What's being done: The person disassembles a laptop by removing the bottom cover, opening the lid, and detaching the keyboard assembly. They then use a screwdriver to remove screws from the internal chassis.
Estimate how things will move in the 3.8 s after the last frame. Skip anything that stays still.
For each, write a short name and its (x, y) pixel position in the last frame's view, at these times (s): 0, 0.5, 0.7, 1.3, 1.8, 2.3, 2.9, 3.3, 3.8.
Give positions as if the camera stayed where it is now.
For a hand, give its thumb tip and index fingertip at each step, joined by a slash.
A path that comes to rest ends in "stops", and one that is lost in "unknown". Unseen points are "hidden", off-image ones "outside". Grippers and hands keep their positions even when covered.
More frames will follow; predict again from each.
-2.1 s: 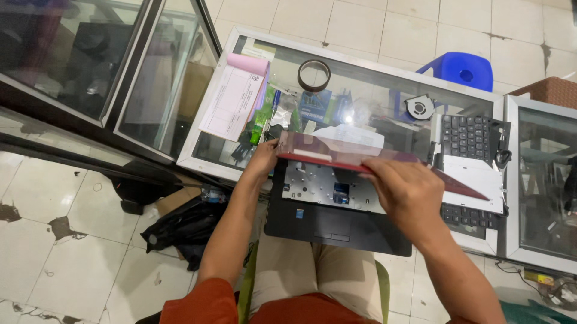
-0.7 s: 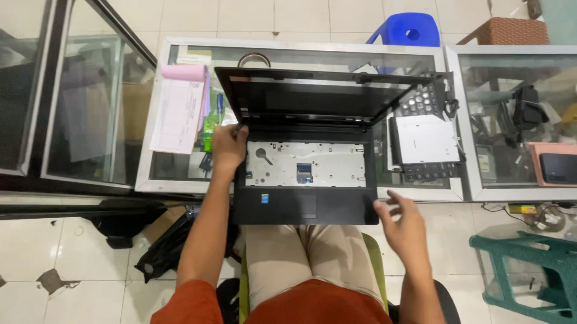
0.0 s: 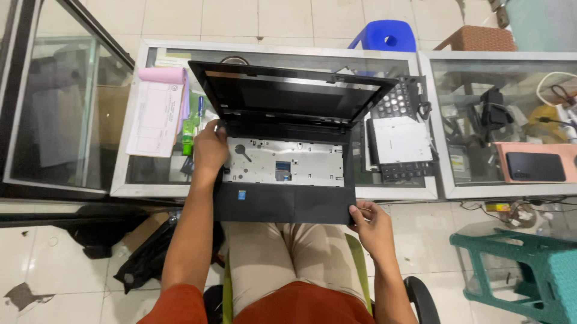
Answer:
black laptop with red lid: (287, 133) (288, 130) (285, 127) (284, 128) (286, 130) (286, 131) (284, 125) (271, 126) (269, 126)
laptop palm rest cover with metal plate: (285, 169) (284, 168) (281, 165) (280, 168) (282, 171) (284, 167) (284, 166) (271, 166) (270, 167)
left hand: (222, 132)/(219, 127) (221, 131)/(220, 124) (221, 127)/(218, 123) (216, 125)/(217, 120) (220, 130)/(220, 124) (198, 153)/(196, 140) (247, 216)/(218, 173) (238, 204)/(212, 172) (218, 184)/(196, 165)
right hand: (353, 212)/(356, 209) (355, 204)/(354, 211) (353, 189)/(355, 199) (353, 144)/(354, 144) (356, 154)/(353, 154) (354, 146)/(350, 145) (353, 149)/(358, 148) (324, 155)/(331, 149) (232, 163)/(228, 157)

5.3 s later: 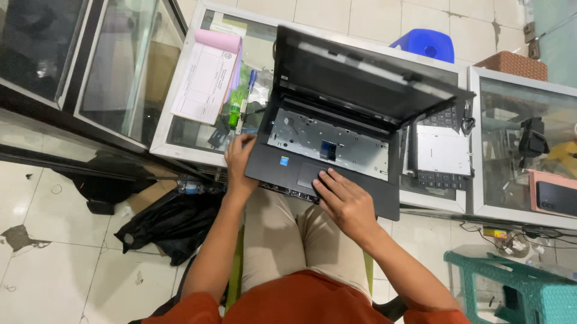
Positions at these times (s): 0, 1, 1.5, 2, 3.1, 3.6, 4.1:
black laptop with red lid: (335, 113) (330, 109) (337, 111) (333, 111) (333, 115) (323, 128) (330, 125)
laptop palm rest cover with metal plate: (329, 153) (322, 148) (327, 145) (328, 144) (326, 157) (344, 143) (343, 146)
left hand: (262, 155)/(263, 145) (252, 150)/(258, 131) (260, 149)/(260, 131) (257, 150)/(255, 133) (261, 177)/(245, 172) (273, 172)/(260, 159) (267, 175)/(256, 160)
right hand: (321, 201)/(314, 189) (314, 202)/(310, 194) (322, 193)/(319, 188) (326, 191)/(324, 188) (330, 195)/(324, 191) (364, 157)/(358, 153) (356, 172)/(349, 170)

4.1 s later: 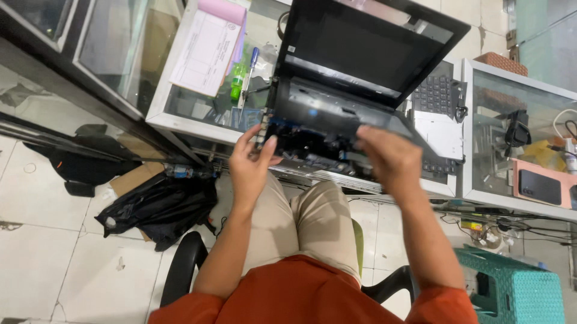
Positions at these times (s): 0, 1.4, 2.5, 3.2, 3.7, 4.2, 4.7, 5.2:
laptop palm rest cover with metal plate: (352, 117) (328, 130) (327, 132) (327, 130) (330, 133) (331, 135) (339, 130) (336, 133)
left hand: (272, 146)/(260, 131) (259, 159)/(250, 145) (258, 159)/(250, 146) (268, 163)/(250, 145) (275, 167)/(247, 141) (286, 179)/(246, 144) (298, 168)/(273, 158) (327, 154)/(318, 147)
right hand: (363, 144)/(356, 141) (377, 157)/(394, 145) (335, 143)/(336, 142) (336, 145)/(337, 138) (333, 187)/(328, 161) (341, 197)/(327, 156) (352, 182)/(342, 161) (353, 183)/(342, 166)

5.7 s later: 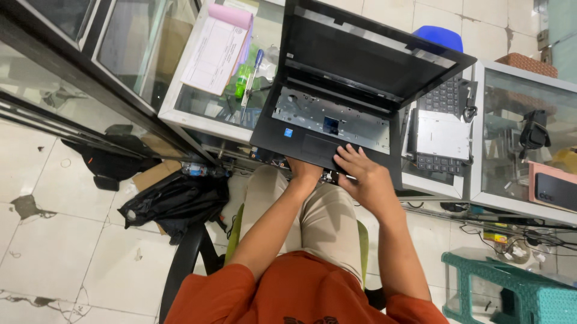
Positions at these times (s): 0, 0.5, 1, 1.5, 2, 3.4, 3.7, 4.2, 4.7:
laptop palm rest cover with metal plate: (331, 127) (334, 125) (335, 124) (381, 132) (493, 149) (483, 164) (471, 152) (465, 153) (463, 152)
left hand: (322, 148)/(312, 139) (335, 153)/(320, 146) (277, 160)/(255, 148) (274, 161)/(254, 146) (277, 162)/(255, 148) (273, 157)/(255, 147) (263, 152)/(253, 144) (266, 151)/(256, 149) (278, 88)/(269, 87)
right hand: (341, 179)/(333, 164) (350, 169)/(336, 152) (357, 166)/(339, 152) (428, 180)/(429, 160) (510, 203)/(516, 210) (516, 194)/(520, 184) (504, 175)/(506, 167) (491, 165)/(512, 166) (484, 165)/(505, 168)

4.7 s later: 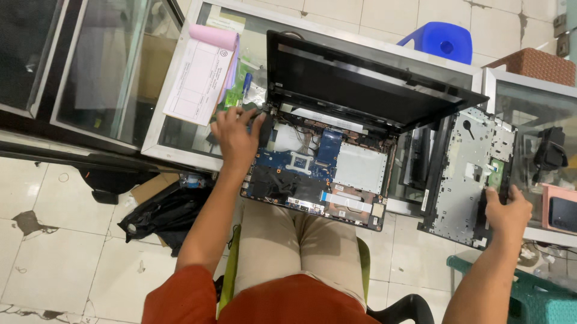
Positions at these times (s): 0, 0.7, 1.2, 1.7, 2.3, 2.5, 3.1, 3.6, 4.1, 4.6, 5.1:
black laptop with red lid: (332, 126) (332, 126) (332, 128) (328, 126) (325, 123) (325, 122) (340, 120) (341, 121) (348, 113) (350, 114) (352, 119)
left hand: (265, 122)/(256, 118) (274, 116)/(269, 114) (268, 123)/(263, 120) (269, 126)/(264, 120) (242, 144)/(237, 140) (247, 182)/(242, 184) (275, 198)/(271, 203) (252, 165)/(244, 177) (267, 128)/(275, 114) (266, 117)/(269, 118) (263, 109)/(259, 110)
right hand: (491, 193)/(515, 195) (492, 191)/(511, 188) (485, 160)/(510, 151) (374, 66)/(387, 61) (387, 68)/(399, 67) (391, 65)/(402, 63) (454, 63)/(465, 64) (404, 66)/(419, 63) (421, 68)/(437, 63) (426, 63)/(439, 61) (410, 66)/(423, 69)

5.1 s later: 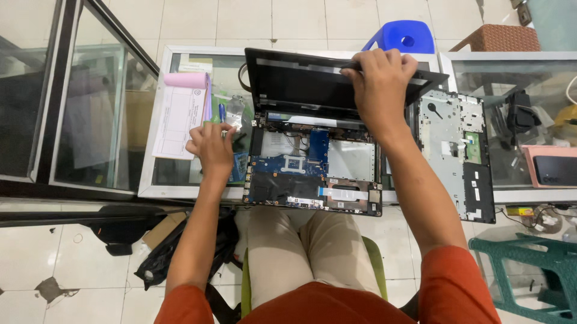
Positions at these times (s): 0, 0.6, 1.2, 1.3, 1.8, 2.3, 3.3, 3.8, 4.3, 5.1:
black laptop with red lid: (316, 128) (327, 130) (327, 130) (327, 130) (327, 130) (327, 130) (327, 130) (316, 133) (312, 130) (279, 133)
laptop palm rest cover with metal plate: (453, 153) (453, 153) (453, 153) (453, 153) (472, 141) (473, 139) (466, 133) (472, 143) stops
left hand: (236, 136)/(233, 138) (311, 173)/(313, 176) (393, 200)/(392, 200) (407, 197)/(403, 196) (453, 185)/(446, 186) (487, 161)/(478, 162) (395, 185)/(393, 174) (273, 181)/(246, 170) (249, 168)/(244, 178) (212, 180)/(215, 191)
right hand: (346, 72)/(357, 72) (351, 131)/(363, 110) (481, 233)/(469, 236) (473, 228)/(460, 225) (494, 204)/(490, 203) (489, 202)/(482, 204) (497, 200)/(488, 206) (422, 196)/(419, 196) (413, 182)/(406, 188) (401, 175)/(388, 186)

